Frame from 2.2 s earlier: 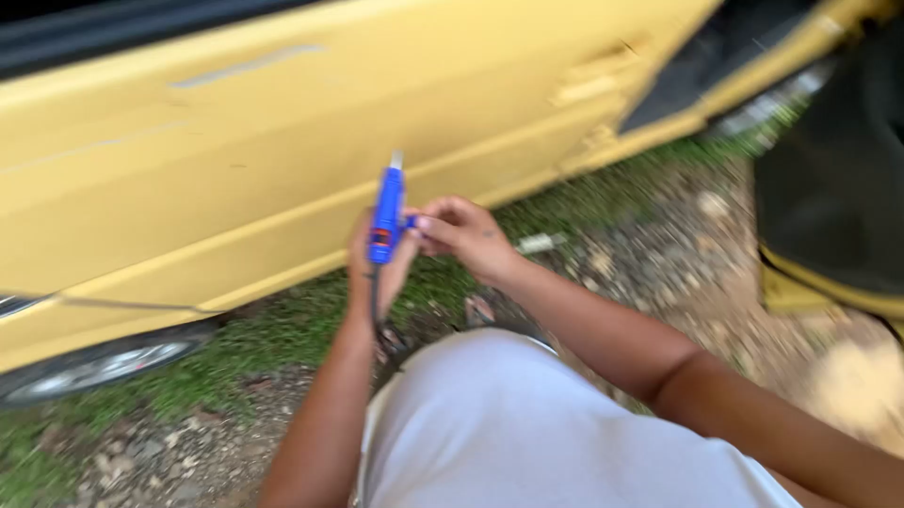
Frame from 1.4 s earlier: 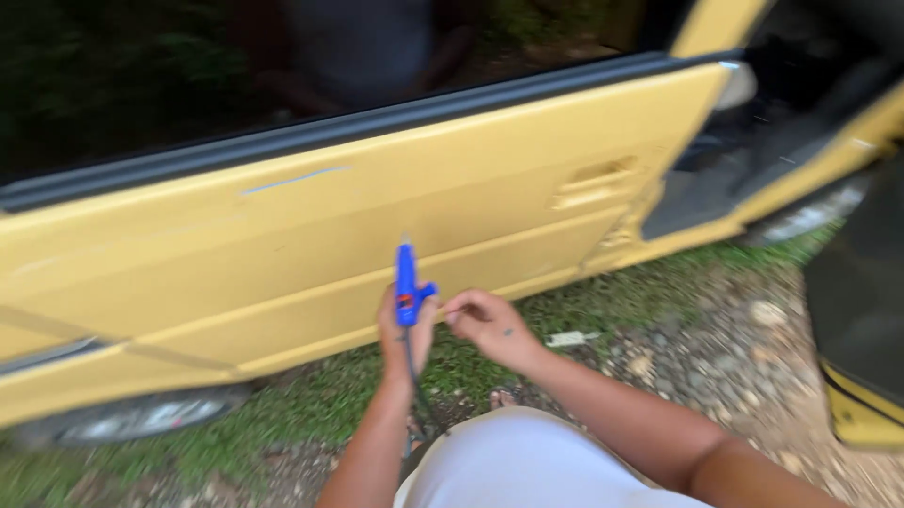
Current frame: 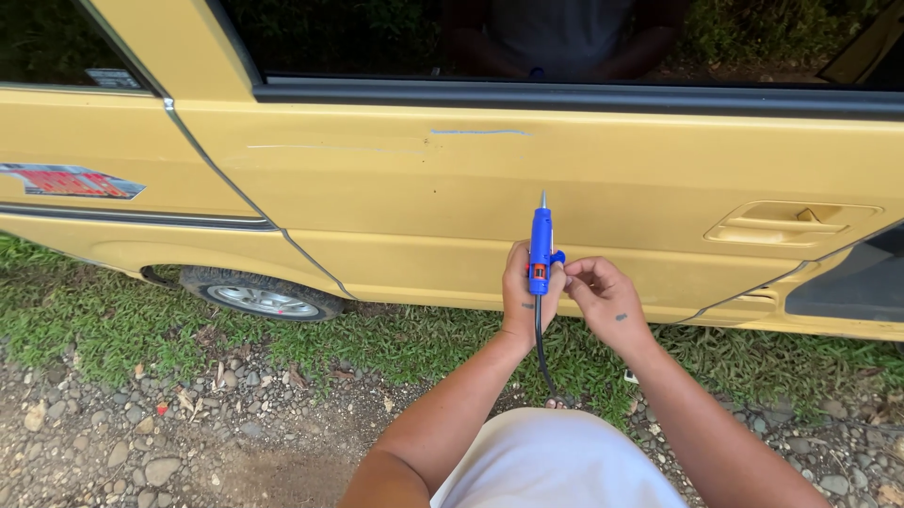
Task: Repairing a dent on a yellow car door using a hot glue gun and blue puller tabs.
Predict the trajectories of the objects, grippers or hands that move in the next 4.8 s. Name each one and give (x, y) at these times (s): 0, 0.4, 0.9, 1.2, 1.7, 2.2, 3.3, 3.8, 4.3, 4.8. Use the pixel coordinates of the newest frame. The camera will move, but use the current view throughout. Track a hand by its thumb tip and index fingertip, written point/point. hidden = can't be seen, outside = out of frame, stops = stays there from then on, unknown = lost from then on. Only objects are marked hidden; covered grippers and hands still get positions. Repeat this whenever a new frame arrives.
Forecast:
blue hot glue gun: (541, 251) (487, 267) (426, 284) (436, 277) (439, 275) (433, 279) stops
round blue puller tab: (558, 258) (505, 270) (447, 285) (456, 279) (458, 278) (453, 282) stops
left hand: (556, 266)/(548, 249) (509, 276)/(497, 264) (451, 289)/(440, 283) (461, 284)/(449, 276) (463, 284)/(450, 275) (458, 286)/(444, 278) (459, 282)/(445, 274) (455, 285)/(443, 276) stops
right hand: (570, 279)/(568, 273) (526, 199)/(524, 190) (435, 208)/(430, 170) (437, 213)/(431, 182) (424, 177)/(423, 164) (497, 259)/(493, 243) (458, 229)/(445, 213) (454, 224)/(451, 182) (453, 185)/(451, 185) (465, 179)/(462, 185)

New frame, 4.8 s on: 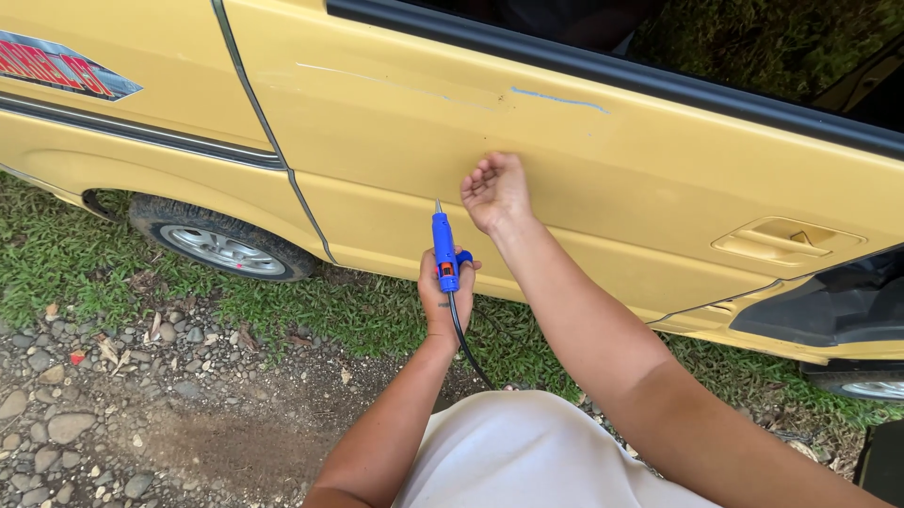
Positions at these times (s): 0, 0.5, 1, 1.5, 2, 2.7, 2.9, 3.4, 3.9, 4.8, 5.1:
blue hot glue gun: (444, 251) (449, 251) (448, 250) (447, 249) (453, 248) (448, 248) (452, 250) (457, 246) (455, 247) (474, 242) (492, 242)
round blue puller tab: (465, 258) (469, 258) (468, 257) (466, 257) (473, 256) (466, 254) (471, 255) (475, 254) (474, 254) (494, 251) (511, 252)
left hand: (467, 264)/(457, 252) (470, 264)/(461, 253) (471, 263)/(462, 252) (470, 263)/(460, 251) (474, 263)/(465, 250) (470, 261)/(461, 249) (473, 262)/(463, 251) (478, 261)/(468, 247) (477, 260)/(467, 247) (497, 258)/(488, 244) (513, 258)/(506, 246)
right hand: (494, 154)/(491, 159) (484, 186)/(486, 157) (476, 175)/(481, 156) (495, 163)/(515, 112) (484, 185)/(485, 115) (478, 165)/(495, 109) (476, 170)/(498, 112) (478, 167)/(494, 111) (510, 179)/(510, 166) (527, 215)/(522, 222) (531, 230)/(526, 229)

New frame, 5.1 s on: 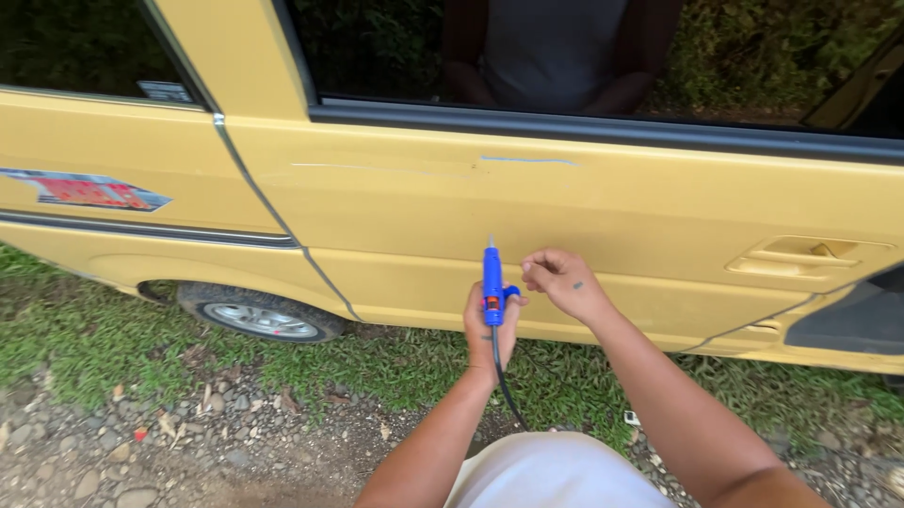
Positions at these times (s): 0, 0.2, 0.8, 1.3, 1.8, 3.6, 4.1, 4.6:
blue hot glue gun: (492, 285) (504, 285) (524, 288) (578, 283) (598, 292) (762, 362) (750, 349) (707, 330)
round blue puller tab: (511, 292) (522, 292) (542, 296) (588, 299) (604, 310) (764, 385) (756, 375) (717, 354)
left hand: (514, 297)/(506, 286) (525, 297)/(517, 286) (544, 301)/(536, 288) (588, 306)/(584, 289) (601, 319)/(598, 300) (757, 388)/(768, 373) (751, 379)/(759, 363) (720, 358)/(721, 345)
right hand: (529, 267)/(526, 266) (544, 272)/(539, 270) (602, 294)/(598, 293) (644, 333)/(638, 331) (711, 376)/(706, 373) unknown

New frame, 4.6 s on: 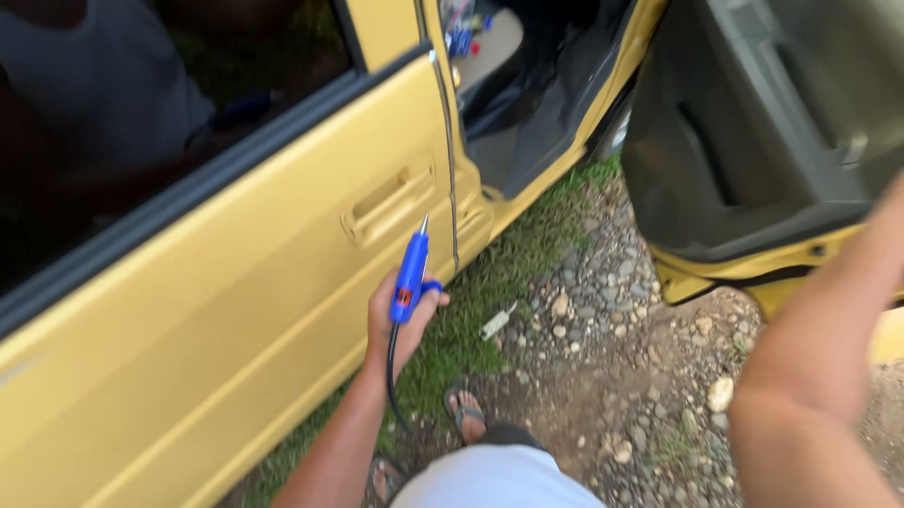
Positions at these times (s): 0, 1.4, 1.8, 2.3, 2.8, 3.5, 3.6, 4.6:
blue hot glue gun: (410, 277) (285, 342) (198, 400) (188, 375) (182, 447) (179, 444) (178, 444) (247, 412)
round blue puller tab: (432, 288) (312, 343) (230, 382) (213, 359) (203, 421) (198, 422) (196, 423) (159, 467)
yellow front car door: hidden (560, 32) (372, 324) stops
left hand: (435, 289)/(430, 278) (314, 348)/(306, 334) (244, 378)/(226, 373) (222, 359)/(203, 359) (216, 416)/(194, 418) (233, 427)/(177, 420) (236, 429)/(174, 419) (168, 480)/(144, 460)

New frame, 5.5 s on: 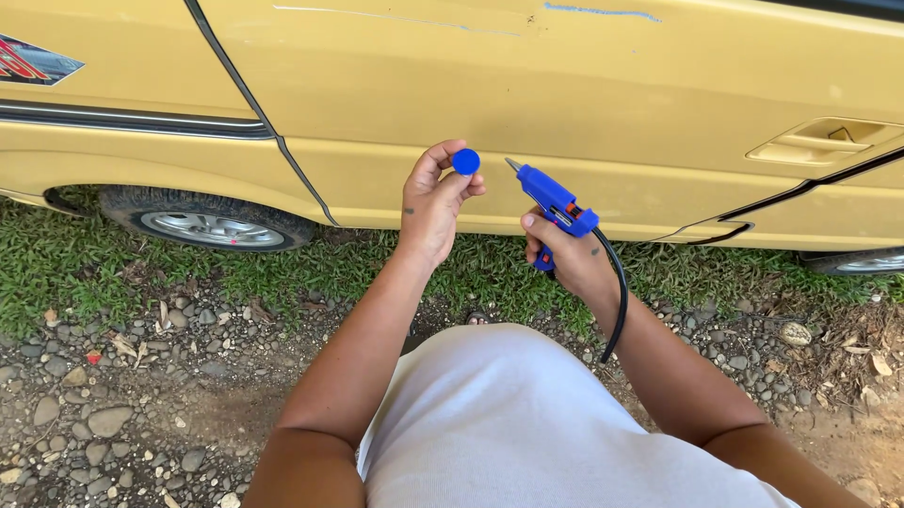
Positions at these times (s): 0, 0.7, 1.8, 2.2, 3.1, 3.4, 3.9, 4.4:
blue hot glue gun: (555, 202) (553, 217) stops
round blue puller tab: (465, 161) (482, 181) stops
left hand: (467, 168)/(464, 145) (485, 188)/(482, 163) (483, 187)/(482, 168) stops
right hand: (526, 219)/(527, 223) (525, 236)/(530, 232) (524, 244)/(530, 239) (530, 242)/(534, 238) (530, 243)/(533, 243) stops

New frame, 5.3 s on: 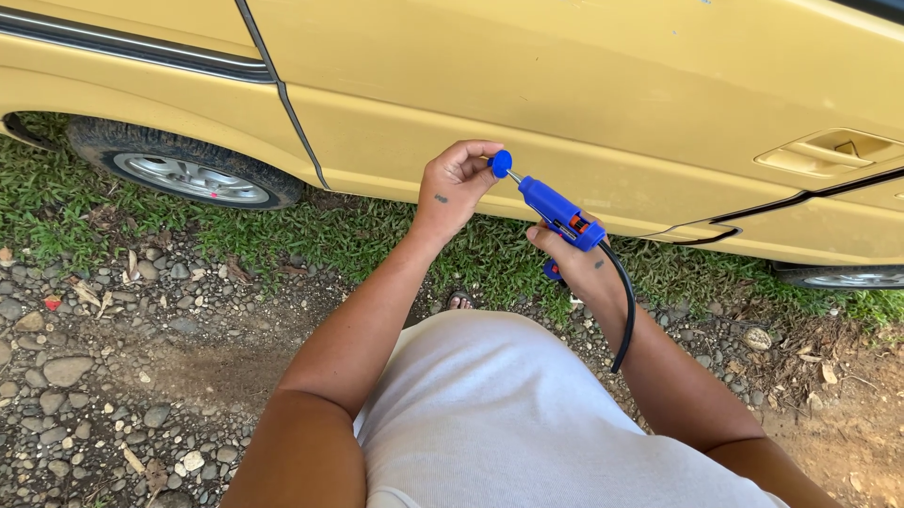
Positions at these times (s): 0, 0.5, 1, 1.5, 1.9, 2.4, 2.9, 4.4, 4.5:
blue hot glue gun: (561, 213) (560, 211) (561, 210) (564, 211) (564, 211) (564, 209) (563, 207) (554, 181) (567, 185)
round blue puller tab: (500, 164) (497, 162) (500, 165) (500, 166) (500, 165) (498, 165) (496, 164) (527, 221) (528, 225)
left hand: (499, 169)/(501, 149) (497, 169)/(499, 149) (499, 171)/(500, 151) (499, 171)/(500, 151) (499, 171)/(500, 151) (499, 170)/(500, 151) (497, 170)/(496, 150) (562, 231)/(560, 216) (568, 236)/(566, 210)
right hand: (531, 232)/(539, 231) (532, 228)/(538, 224) (531, 227)/(538, 230) (534, 228)/(539, 230) (535, 228)/(539, 230) (536, 228)/(540, 227) (535, 226)/(540, 225) (566, 228)/(549, 191) (589, 222)/(569, 199)

